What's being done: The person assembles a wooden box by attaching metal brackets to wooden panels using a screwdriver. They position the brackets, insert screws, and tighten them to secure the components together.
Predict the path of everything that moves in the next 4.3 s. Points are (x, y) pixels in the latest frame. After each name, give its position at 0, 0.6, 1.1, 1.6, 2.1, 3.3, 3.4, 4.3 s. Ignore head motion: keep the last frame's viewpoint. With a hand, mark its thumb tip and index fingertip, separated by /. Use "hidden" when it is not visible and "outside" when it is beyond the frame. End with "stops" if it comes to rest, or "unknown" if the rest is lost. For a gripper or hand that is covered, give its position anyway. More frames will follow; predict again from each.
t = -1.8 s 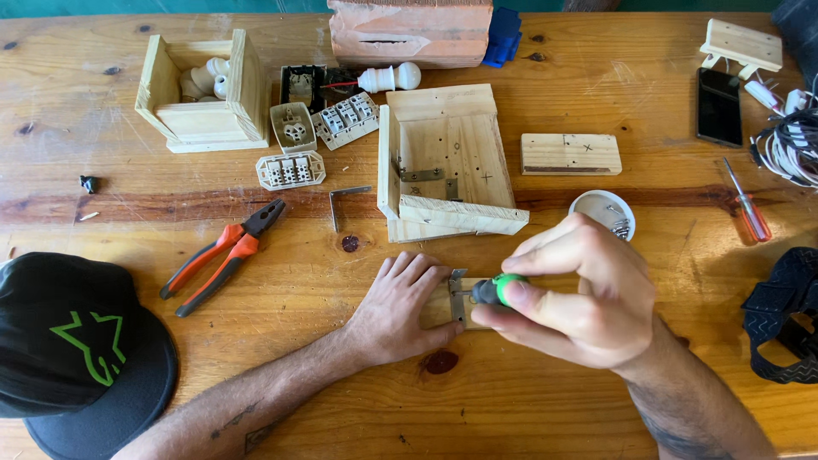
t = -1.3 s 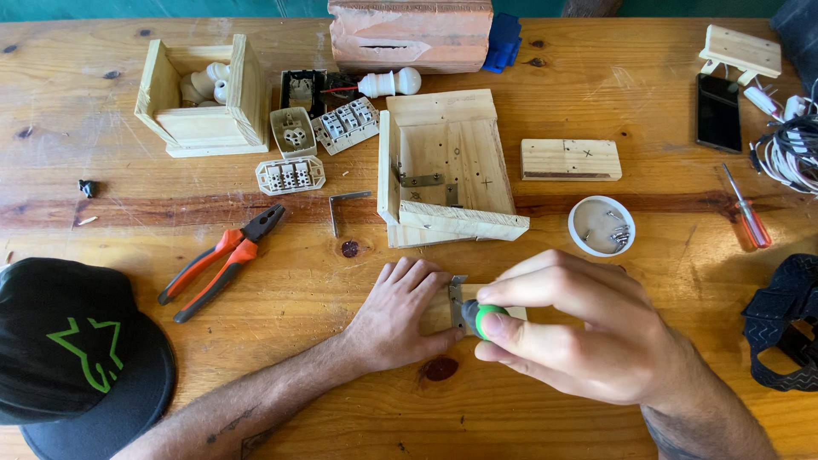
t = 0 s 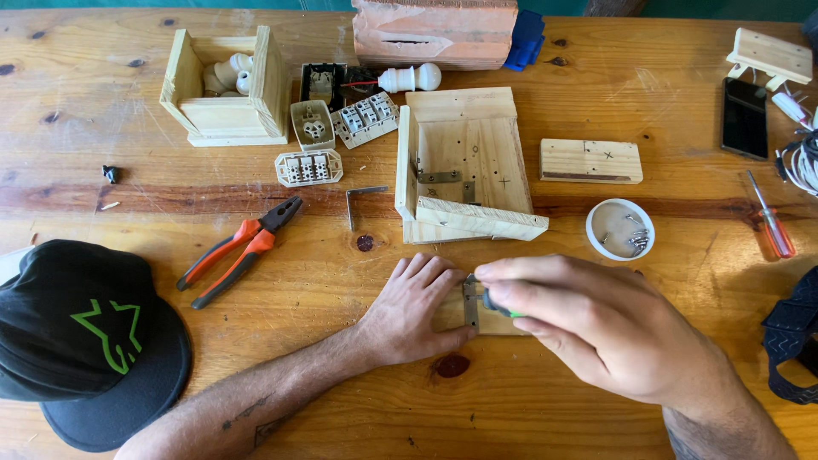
green-handled screwdriver: (497, 304) (513, 297) (511, 284) (513, 288) hidden (502, 281) (507, 295) (500, 318)
right hand: (523, 325)/(499, 289) (497, 322)/(532, 270) (485, 316)/(495, 285) (494, 332)/(479, 290) (479, 319)/(499, 298) (480, 299)/(493, 250) (483, 319)/(492, 262) (519, 347)/(474, 331)

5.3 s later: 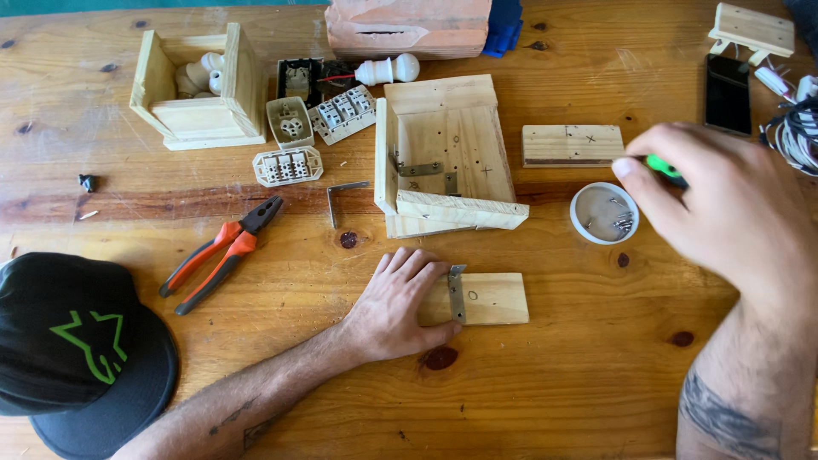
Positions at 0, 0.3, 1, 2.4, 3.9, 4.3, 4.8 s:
green-handled screwdriver: (665, 169) (632, 188) (636, 178) (508, 273) (496, 310) (488, 300) (482, 290)
wooden panel marked with a circle: (474, 299) (476, 298) (467, 280) stops
metal L-bracket: (456, 294) (457, 293) (450, 274) stops
left hand: (459, 331)/(450, 267) (460, 330)/(450, 269) (454, 312)/(441, 249) (450, 308)/(442, 249) (455, 302)/(452, 289) stops
right hand: (628, 162)/(640, 167) (620, 206)/(609, 210) (609, 197)/(614, 195) (464, 293)/(463, 276) (502, 336)/(470, 285) (497, 331)/(503, 302) (516, 304)/(506, 288)

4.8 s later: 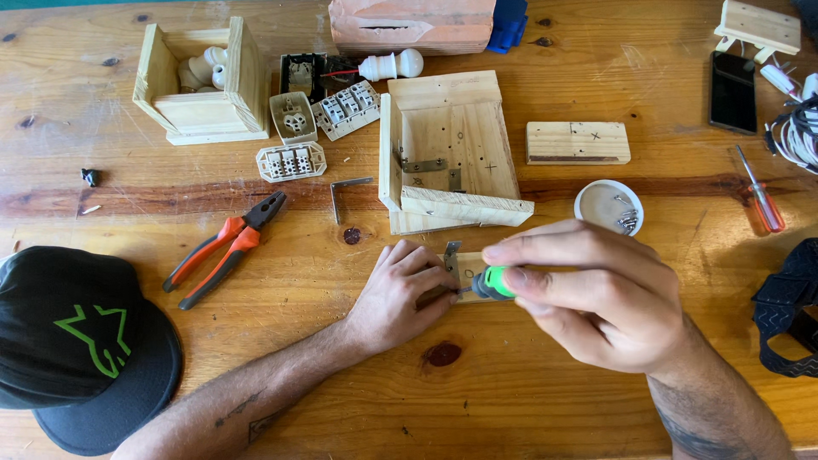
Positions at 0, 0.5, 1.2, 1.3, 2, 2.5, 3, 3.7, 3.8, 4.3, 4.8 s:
green-handled screwdriver: (489, 284) (483, 277) (482, 286) (493, 287) (494, 279) (486, 275) (482, 253) (485, 233) (484, 232) (474, 269) (494, 233)
left hand: (458, 295)/(457, 288) (456, 297)/(455, 286) (452, 298)/(456, 281) (453, 299)/(455, 281) (452, 299)/(456, 279) (452, 297)/(456, 279) (452, 299)/(439, 261) (454, 313)/(437, 243) stops
right hand: (524, 298)/(514, 282) (496, 312)/(502, 276) (493, 296)/(504, 294) (482, 316)/(510, 286) (510, 300)/(516, 282) (486, 300)/(508, 273) (484, 282)/(500, 230) (486, 252)/(507, 212) (486, 250)/(507, 212) (495, 290)/(484, 259) (502, 240)/(485, 207)

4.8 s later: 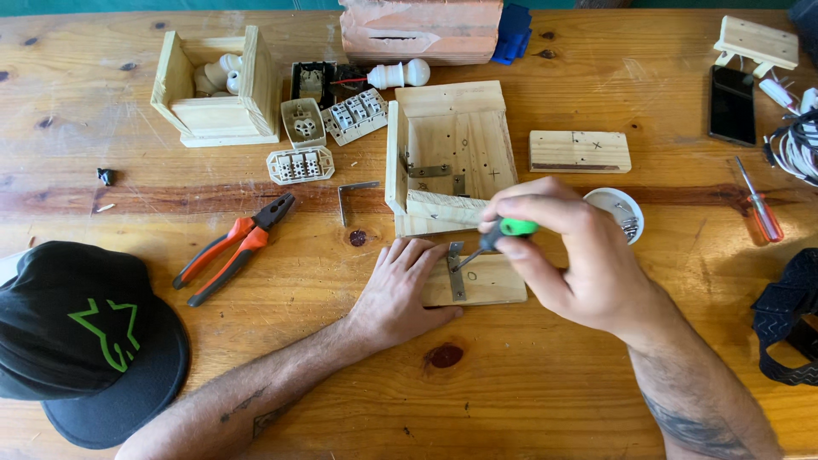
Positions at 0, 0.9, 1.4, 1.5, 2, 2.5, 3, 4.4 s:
green-handled screwdriver: (498, 233) (590, 206) (698, 179) (699, 177) (699, 175) (592, 212) (515, 229) (498, 227)
wooden panel marked with a circle: (474, 280) (565, 113) (671, 73) (666, 74) (648, 76) (503, 182) (470, 222) (456, 220)
partly assembled wooden box: (454, 169) (454, 169) (458, 168) (455, 168) (463, 252) (461, 303) stops
metal L-bracket: (456, 273) (510, 147) (624, 108) (618, 109) (605, 122) (497, 217) (472, 249) (459, 246)
small silver screw: (456, 268) (491, 144) (597, 108) (590, 110) (581, 125) hidden hidden hidden
small silver screw: (459, 294) (534, 172) (665, 121) (658, 123) (648, 129) hidden hidden hidden
left hand: (461, 315)/(448, 243) (491, 203)/(468, 101) (470, 222)/(468, 197) (474, 219)/(458, 201) (478, 304)/(483, 291) (475, 370)/(476, 360) (406, 294)/(402, 287) (428, 299)/(445, 286)
right hand: (506, 239)/(490, 207) (528, 195)/(527, 185) (663, 134)/(655, 144) (657, 137)/(649, 144) (648, 144)/(641, 133) (539, 216)/(545, 190) (483, 234)/(487, 212) (478, 230)/(472, 213)

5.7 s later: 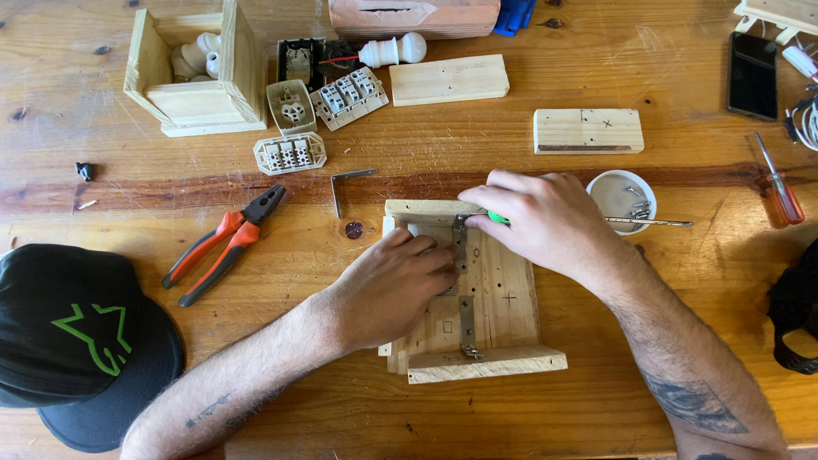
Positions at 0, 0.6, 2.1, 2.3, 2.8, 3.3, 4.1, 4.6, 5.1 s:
green-handled screwdriver: (501, 217) (497, 218) (493, 217) (497, 218) (498, 217) (496, 219) (662, 179) (634, 183) (492, 249)
right hand: (475, 220)/(469, 197) (469, 219)/(463, 198) (462, 219)/(461, 199) (463, 219)/(461, 199) (463, 220)/(461, 199) (463, 219)/(459, 200) (631, 196)/(633, 183) (619, 194)/(616, 184) (468, 246)/(465, 238)

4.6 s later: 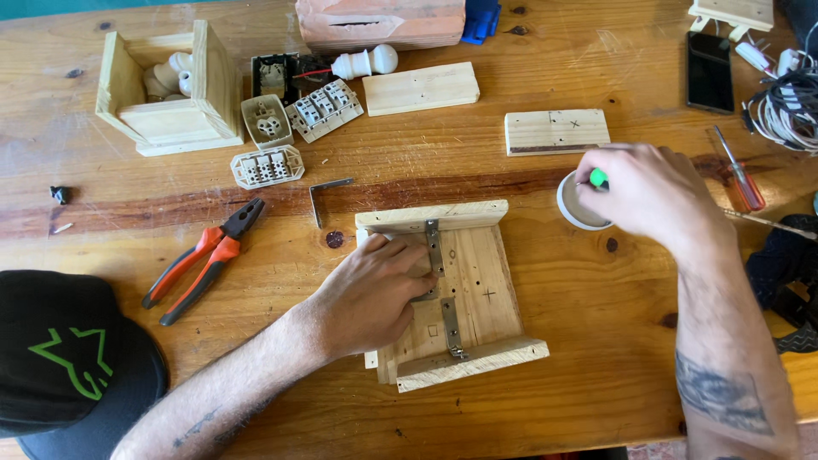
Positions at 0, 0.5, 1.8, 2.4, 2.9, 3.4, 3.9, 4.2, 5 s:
green-handled screwdriver: (601, 180) (468, 251) (466, 253) (518, 194) (490, 185) (460, 181) (453, 179) (445, 175) (445, 197)
right hand: (587, 191)/(584, 182) (445, 249)/(441, 242) (443, 252)/(445, 241) (578, 99)/(548, 191) (516, 96)/(509, 173) (462, 145)/(455, 130) (462, 155)/(465, 103) (476, 140)/(450, 116) (452, 190)/(471, 169)

